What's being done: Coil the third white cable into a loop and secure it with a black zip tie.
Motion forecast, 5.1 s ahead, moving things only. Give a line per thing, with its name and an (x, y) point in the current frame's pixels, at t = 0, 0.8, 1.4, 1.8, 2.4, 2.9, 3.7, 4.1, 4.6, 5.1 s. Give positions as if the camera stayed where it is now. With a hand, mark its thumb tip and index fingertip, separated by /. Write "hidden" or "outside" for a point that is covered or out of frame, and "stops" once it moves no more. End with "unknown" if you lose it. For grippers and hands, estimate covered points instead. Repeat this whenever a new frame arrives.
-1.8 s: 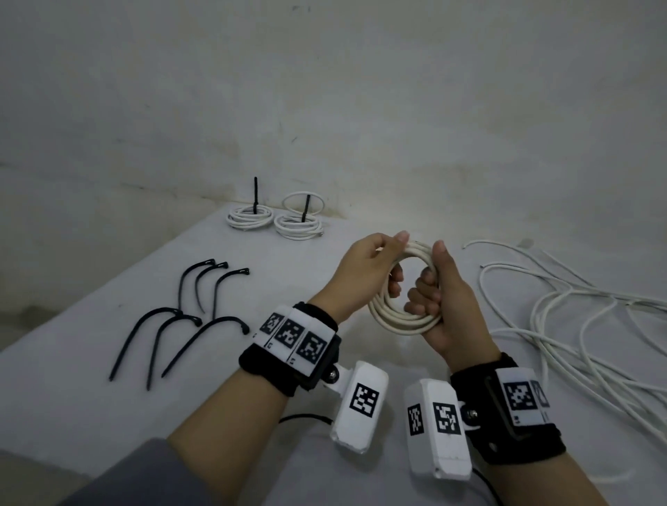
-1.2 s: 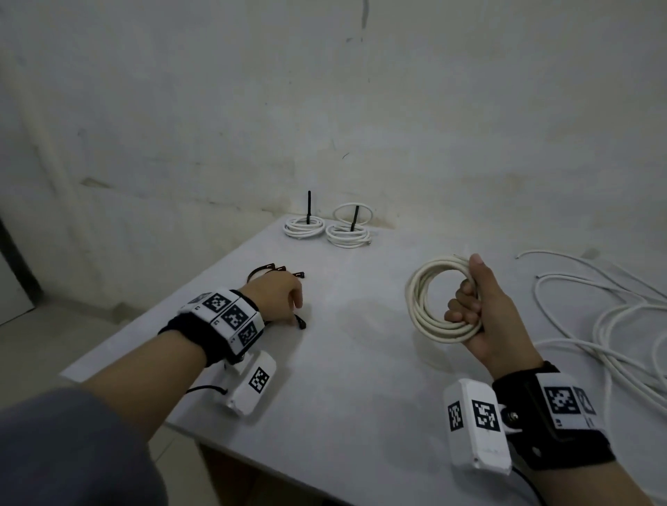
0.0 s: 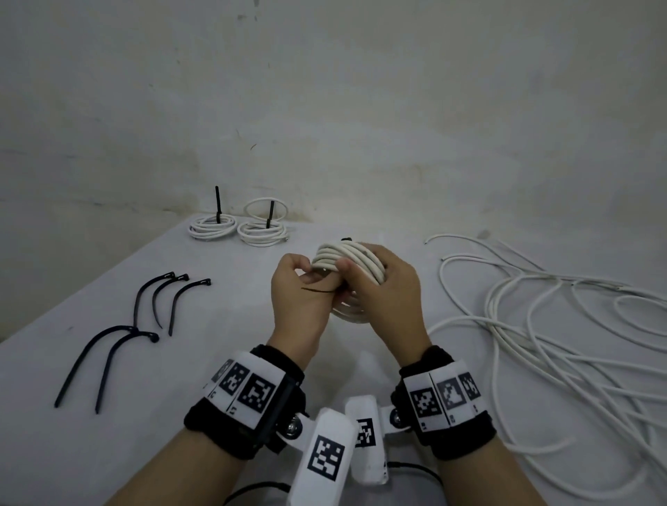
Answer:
off-white coiled cable: (349, 275) (341, 291) (351, 292) (345, 308) (354, 326) (349, 328) (350, 328) (348, 330) (348, 333) (351, 328)
black zip tie: (321, 289) (355, 230) (338, 236) (334, 256) (359, 261) (352, 264) (352, 264) (349, 266) (352, 270) (352, 273)
left hand: (341, 268)/(311, 268) (338, 269)/(335, 258) (347, 244)/(354, 246) (344, 263)/(346, 268) (362, 275)/(360, 289) (356, 275)/(351, 290) (353, 274)/(350, 288) (354, 277)/(351, 291) (356, 280)/(353, 294) (357, 278)/(353, 289)
right hand: (336, 260)/(345, 249) (351, 250)/(340, 258) (361, 250)/(346, 250) (367, 257)/(342, 262) (376, 258)/(364, 254) (366, 264)/(360, 252) (366, 268)/(360, 254) (366, 268)/(358, 254) (366, 269)/(362, 256) (361, 265)/(356, 263)

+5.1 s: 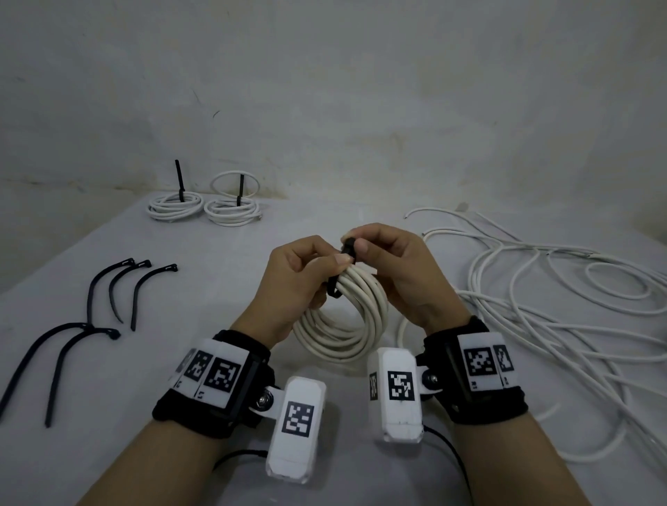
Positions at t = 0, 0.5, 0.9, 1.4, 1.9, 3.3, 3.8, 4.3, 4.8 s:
off-white coiled cable: (342, 313) (338, 308) (330, 308) (332, 313) (339, 318) (291, 221) (301, 218) (302, 213) (275, 216)
black zip tie: (346, 254) (345, 263) (337, 278) (351, 260) (360, 255) (286, 185) (295, 188) (295, 190) (290, 180)
left hand: (346, 258)/(342, 270) (352, 256)/(344, 254) (343, 253)/(345, 263) (345, 260)/(343, 273) (344, 252)/(351, 269) (269, 209)/(282, 197) (309, 199)/(284, 197) (303, 223)/(286, 198) (232, 202)/(240, 184)
right hand: (349, 244)/(343, 242) (354, 242)/(352, 254) (346, 241)/(354, 254) (351, 239)/(360, 255) (361, 232)/(365, 242) (339, 239)/(327, 237) (339, 253)/(328, 251) (338, 251)/(329, 248) (335, 251)/(324, 247)

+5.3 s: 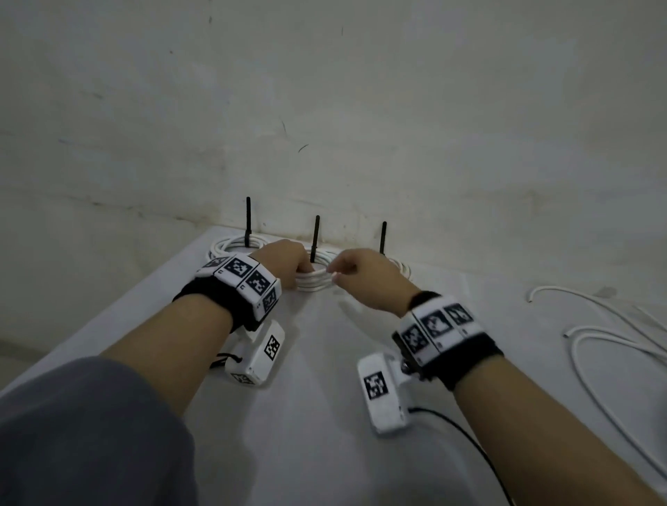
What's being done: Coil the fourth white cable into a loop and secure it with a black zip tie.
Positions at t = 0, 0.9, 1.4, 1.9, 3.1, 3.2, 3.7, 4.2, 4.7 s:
left hand: (289, 278)/(300, 283) (293, 265)/(296, 260) (288, 265)/(292, 265) (292, 272)/(292, 268) (296, 279)/(306, 258) (297, 280)/(300, 263) (288, 276)/(298, 266) (304, 269)/(301, 262) (312, 252)/(315, 241)
right hand: (335, 274)/(327, 271) (318, 268)/(313, 260) (311, 263)/(306, 256) (313, 260)/(309, 262) (321, 279)/(317, 273) (321, 280)/(319, 273) (317, 269)/(316, 267) (321, 273)/(318, 268) (339, 254)/(336, 255)

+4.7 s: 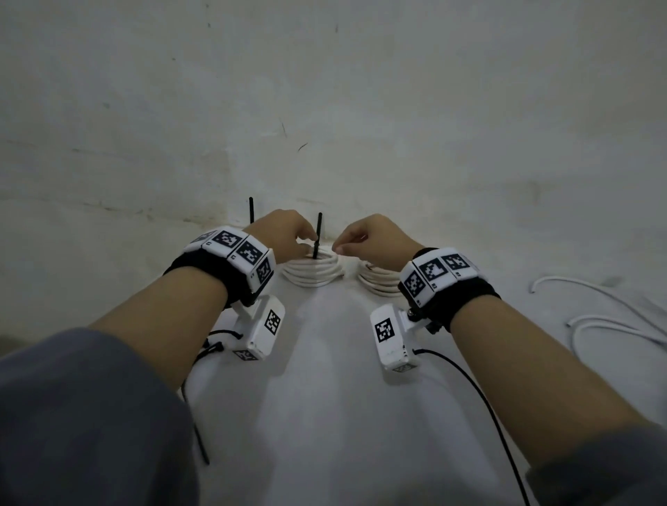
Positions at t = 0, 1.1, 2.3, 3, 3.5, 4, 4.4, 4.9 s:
long white cable: hidden outside outside outside outside outside (519, 349) (514, 427)
left hand: (313, 248)/(316, 237) (621, 475)/(626, 473) (477, 308)/(501, 376) (543, 185)/(637, 202) outside (583, 314)/(627, 442) (375, 324)/(383, 386) (437, 337)/(467, 410)
right hand: (339, 249)/(336, 250) outside outside outside outside outside outside outside

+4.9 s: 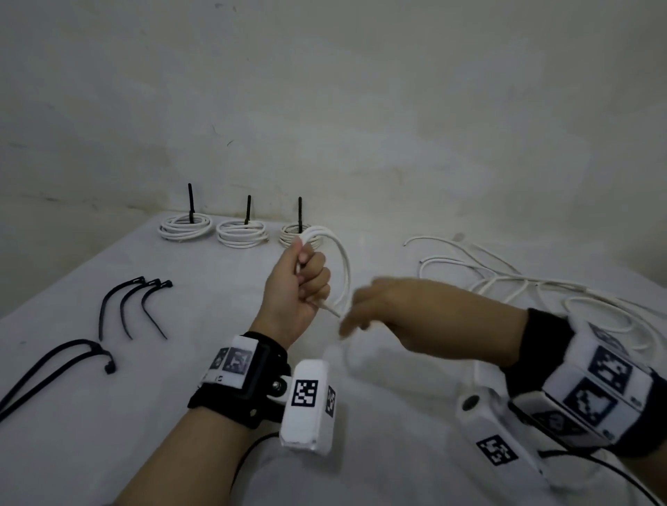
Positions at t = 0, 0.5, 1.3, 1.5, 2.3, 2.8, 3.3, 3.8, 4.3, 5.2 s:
long white cable: (325, 266) (351, 278) (299, 235) (285, 239) (351, 294) (352, 284) (355, 288) (342, 272) (307, 250) (349, 300)
left hand: (300, 239)/(304, 262) (324, 244)/(330, 269) (244, 223)/(255, 241) (228, 226)/(242, 242) (337, 246)/(358, 266) (305, 234)/(327, 267) (332, 243)/(326, 268) (300, 230)/(301, 262) (252, 224)/(262, 254) (326, 235)/(362, 268)
right hand: (386, 309)/(332, 328) (366, 232)/(370, 236) (433, 262)/(412, 245) (426, 273)/(419, 265) (350, 280)/(348, 273) (349, 240)/(343, 231) (374, 255)/(359, 253) (372, 242)/(371, 255) (456, 240)/(454, 238) (334, 301)/(335, 293)

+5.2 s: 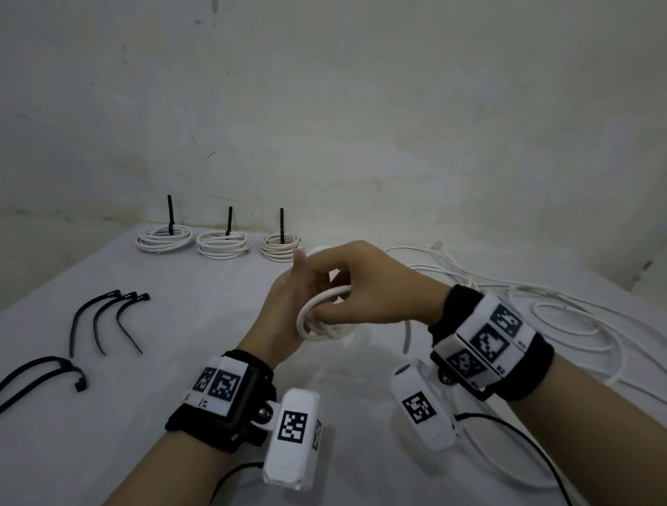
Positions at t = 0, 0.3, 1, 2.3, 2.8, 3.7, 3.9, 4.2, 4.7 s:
long white cable: (325, 308) (344, 302) (323, 284) (322, 293) (339, 295) (312, 273) (324, 275) (319, 286) (325, 295)
left hand: (303, 245)/(338, 276) (301, 242)/(334, 282) (292, 230)/(296, 266) (295, 248)/(300, 272) (301, 244)/(315, 276) (261, 237)/(276, 266) (281, 238)/(296, 267) (284, 238)/(300, 265) (304, 258)/(304, 278)
right hand: (310, 309)/(311, 300) (321, 271)/(320, 261) (343, 262)/(322, 214) (328, 249)/(328, 245) (355, 222)/(359, 232) (324, 259)/(320, 239) (341, 259)/(335, 249) (340, 254)/(336, 257) (324, 254)/(314, 246)

